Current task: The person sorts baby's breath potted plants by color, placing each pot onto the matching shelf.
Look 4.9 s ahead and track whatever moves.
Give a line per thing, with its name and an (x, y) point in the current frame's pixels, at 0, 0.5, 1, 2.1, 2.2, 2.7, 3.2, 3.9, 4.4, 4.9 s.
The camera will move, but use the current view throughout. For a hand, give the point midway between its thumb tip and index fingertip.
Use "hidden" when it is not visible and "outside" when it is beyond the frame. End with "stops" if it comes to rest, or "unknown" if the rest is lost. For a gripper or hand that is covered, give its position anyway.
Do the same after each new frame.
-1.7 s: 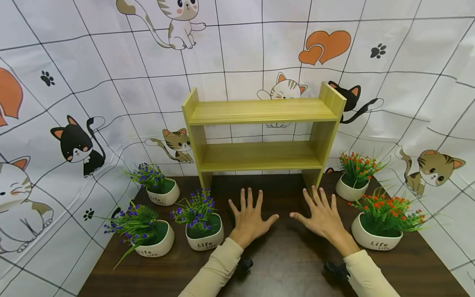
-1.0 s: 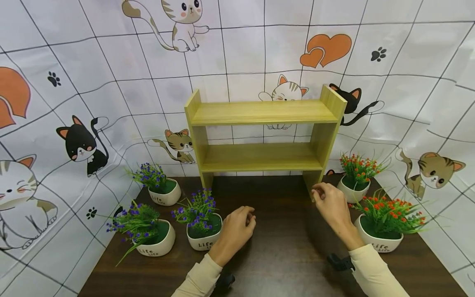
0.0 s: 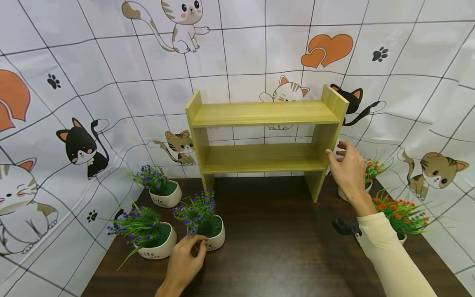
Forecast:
purple baby's breath in white pot: (203, 226) (203, 226) (204, 227) (207, 226) (208, 226) (218, 219) (233, 209) (247, 197) (256, 191) (268, 183)
left hand: (204, 240) (189, 230) (195, 226) (203, 229) (203, 229) (211, 222) (226, 212) (241, 202) (251, 195) (261, 186)

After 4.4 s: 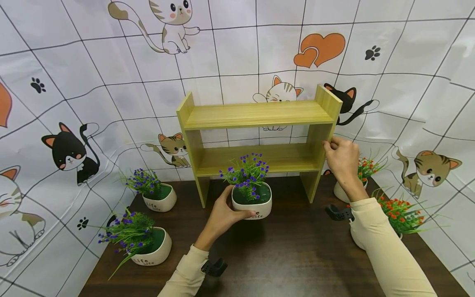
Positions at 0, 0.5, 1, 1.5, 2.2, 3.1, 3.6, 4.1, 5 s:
purple baby's breath in white pot: (251, 193) (262, 185) (275, 177) (287, 168) (297, 159) (299, 154) (300, 151) (302, 148) (300, 145)
left hand: (245, 197) (256, 188) (267, 180) (278, 170) (289, 161) (292, 154) (291, 151) (293, 149) (291, 144)

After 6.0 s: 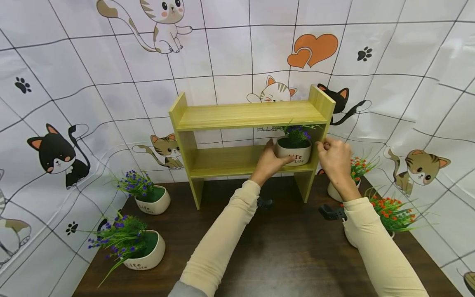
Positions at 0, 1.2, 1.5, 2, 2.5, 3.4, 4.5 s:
left hand: (280, 146) (242, 157) (226, 161) (200, 170) (161, 180) (83, 213) unknown

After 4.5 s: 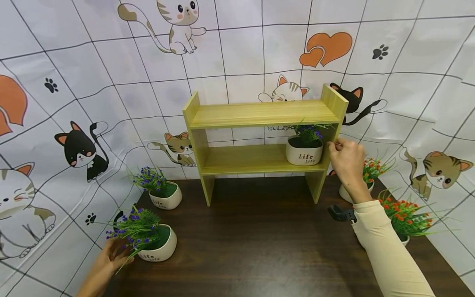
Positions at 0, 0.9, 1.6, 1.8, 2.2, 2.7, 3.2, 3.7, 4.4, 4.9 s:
purple baby's breath with long leaf in white pot: (151, 238) (154, 237) (154, 236) (153, 234) (155, 231) (163, 223) (174, 215) (188, 208) (209, 195) (221, 189)

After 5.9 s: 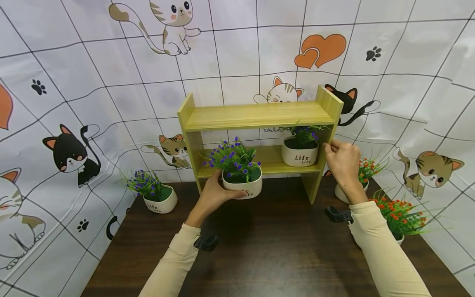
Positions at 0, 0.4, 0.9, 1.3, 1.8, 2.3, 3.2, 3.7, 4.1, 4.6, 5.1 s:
purple baby's breath with long leaf in white pot: (240, 173) (247, 167) (255, 160) (259, 156) (260, 153) (259, 150) stops
left hand: (235, 180) (242, 173) (249, 163) (254, 159) (252, 154) (251, 150) (255, 150) (255, 150) (254, 150) (252, 150) (246, 150)

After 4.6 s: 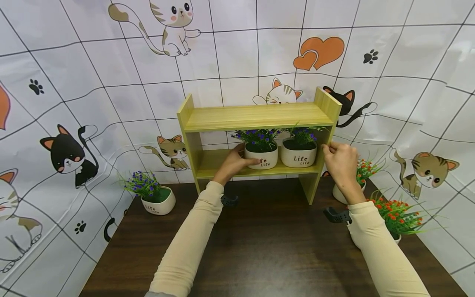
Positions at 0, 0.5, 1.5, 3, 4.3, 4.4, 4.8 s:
left hand: (251, 150) (245, 151) (218, 162) (159, 203) (139, 200) (140, 200) (149, 201)

